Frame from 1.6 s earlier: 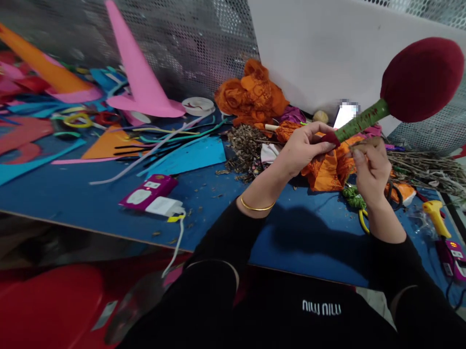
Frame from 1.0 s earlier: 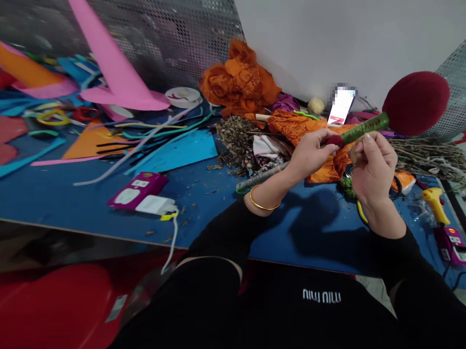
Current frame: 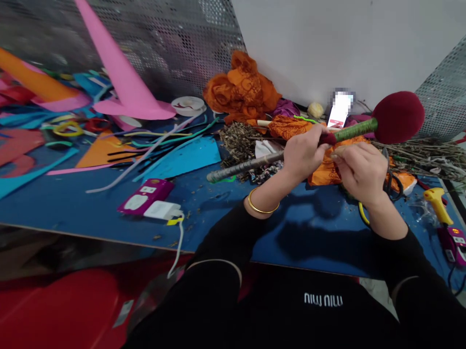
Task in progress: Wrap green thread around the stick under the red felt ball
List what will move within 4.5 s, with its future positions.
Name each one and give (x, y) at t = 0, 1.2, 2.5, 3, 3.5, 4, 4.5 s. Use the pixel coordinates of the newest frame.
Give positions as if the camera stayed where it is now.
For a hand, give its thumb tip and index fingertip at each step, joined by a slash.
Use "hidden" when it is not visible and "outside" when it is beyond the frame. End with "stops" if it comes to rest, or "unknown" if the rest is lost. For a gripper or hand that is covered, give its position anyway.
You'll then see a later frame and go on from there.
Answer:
stick with red felt ball: (333, 138) hidden (324, 155) (338, 133) (338, 135) (341, 136) (335, 150)
green thread bundle: (349, 194) (358, 189) (355, 187) (354, 187) (347, 188) (346, 184) (354, 186)
right hand: (334, 154)/(333, 164) (351, 133)/(349, 142) (397, 127)/(399, 135) (342, 142)/(332, 145) (366, 137)/(355, 154) (357, 138)/(352, 159) (362, 138)/(353, 150)

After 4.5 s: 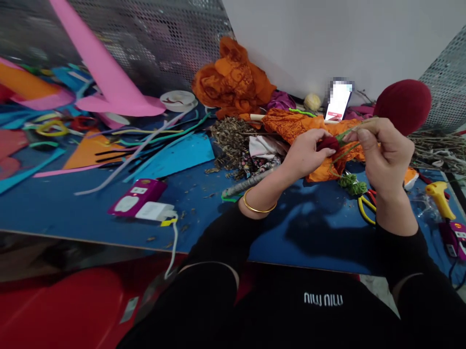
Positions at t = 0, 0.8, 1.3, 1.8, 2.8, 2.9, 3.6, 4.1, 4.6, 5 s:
stick with red felt ball: (333, 144) (331, 149) (330, 149) (334, 153) (335, 133) (335, 128) (333, 126) (338, 134) (330, 138) (330, 146)
green thread bundle: (352, 184) (351, 185) (353, 185) (354, 184) (350, 189) (349, 192) (341, 203) stops
left hand: (332, 151)/(332, 145) (332, 156)/(332, 151) (328, 155)/(333, 148) (334, 156)/(343, 147) (326, 147)/(330, 134) (326, 145)/(328, 131) (328, 139)/(329, 129) (333, 145)/(332, 137) (328, 148)/(328, 139) (329, 153)/(331, 144)
right hand: (362, 130)/(351, 144) (361, 133)/(354, 146) (354, 138)/(350, 152) (352, 133)/(352, 150) (356, 125)/(356, 134) (351, 126)/(340, 125) (361, 133)/(348, 150) (361, 125)/(360, 149) (354, 129)/(353, 148) (352, 127)/(350, 144)

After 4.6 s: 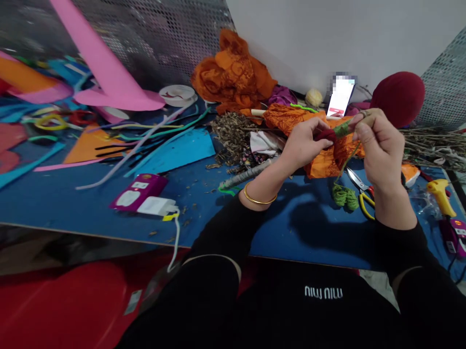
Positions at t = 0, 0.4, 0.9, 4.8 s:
stick with red felt ball: (332, 135) (332, 143) (335, 145) hidden
left hand: (330, 144)/(330, 135) (331, 150)/(333, 141) (334, 152)/(340, 136) unknown
right hand: (358, 125)/(356, 144) (355, 123)/(353, 140) (352, 118)/(354, 133) unknown

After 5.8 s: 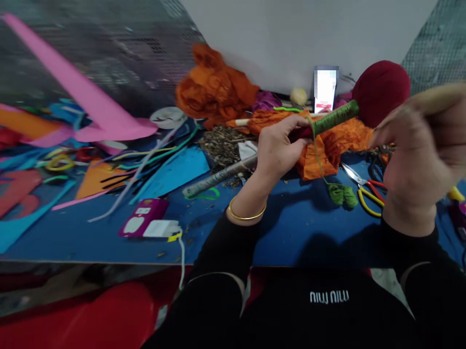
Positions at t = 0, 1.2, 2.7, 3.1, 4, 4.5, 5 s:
stick with red felt ball: (313, 129) (308, 125) (314, 135) (316, 142) (318, 141) (294, 137) (309, 125)
left hand: (306, 140)/(310, 127) (304, 140)/(306, 125) (315, 142)/(314, 136) (318, 148)/(317, 142) (315, 145)/(322, 137) (295, 144)/(300, 135) (304, 140)/(306, 126)
right hand: (371, 116)/(370, 137) (324, 129)/(322, 127) (330, 119)/(329, 141) (330, 119)/(329, 137) (323, 119)/(329, 135) (406, 77)/(405, 92) (341, 115)/(341, 118)

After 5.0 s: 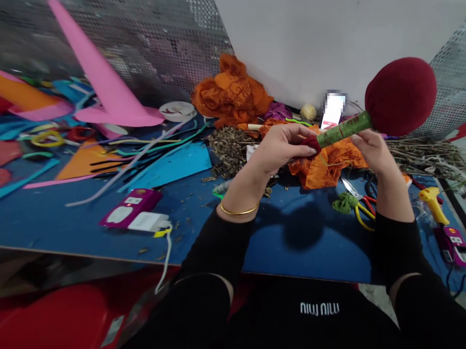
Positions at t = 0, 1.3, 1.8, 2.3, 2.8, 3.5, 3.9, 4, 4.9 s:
stick with red felt ball: (320, 141) (325, 144) (323, 148) (322, 154) (324, 156) (325, 158) (309, 149) (309, 151) (316, 131)
green thread bundle: (344, 204) (339, 205) (343, 203) (342, 202) (343, 203) (344, 203) (343, 216) (344, 217) (339, 200)
left hand: (314, 153)/(317, 141) (323, 155)/(325, 146) (322, 159)/(325, 151) (322, 161)/(323, 152) (323, 164)/(326, 156) (321, 162)/(331, 151) (308, 154)/(313, 147) (308, 157)/(314, 150) (309, 145)/(312, 134)
right hand: (348, 136)/(346, 139) (331, 148)/(329, 167) (346, 140)/(342, 156) (341, 147)/(338, 161) (339, 136)/(337, 150) (336, 134)/(338, 149) (405, 116)/(403, 126) (401, 116)/(400, 126) (327, 150)/(327, 161)

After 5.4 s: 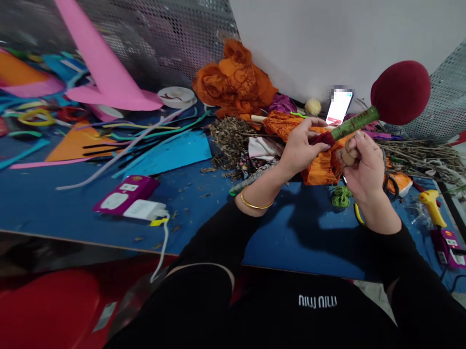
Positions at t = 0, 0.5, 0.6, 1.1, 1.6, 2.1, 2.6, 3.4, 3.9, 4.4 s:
left hand: (326, 147)/(328, 128) (326, 143)/(325, 133) (327, 144)/(327, 132) (322, 137)/(326, 139) (336, 151)/(339, 133) (327, 159)/(328, 156) (332, 148)/(324, 160) (333, 146)/(331, 153) (331, 153)/(331, 155) unknown
right hand: (358, 129)/(351, 151) (370, 128)/(352, 144) (366, 127)/(349, 142) (352, 128)/(348, 140) (349, 129)/(343, 135) (346, 131)/(339, 139) (345, 132)/(338, 139) (351, 129)/(343, 135) (349, 128)/(344, 136) (363, 126)/(349, 142)

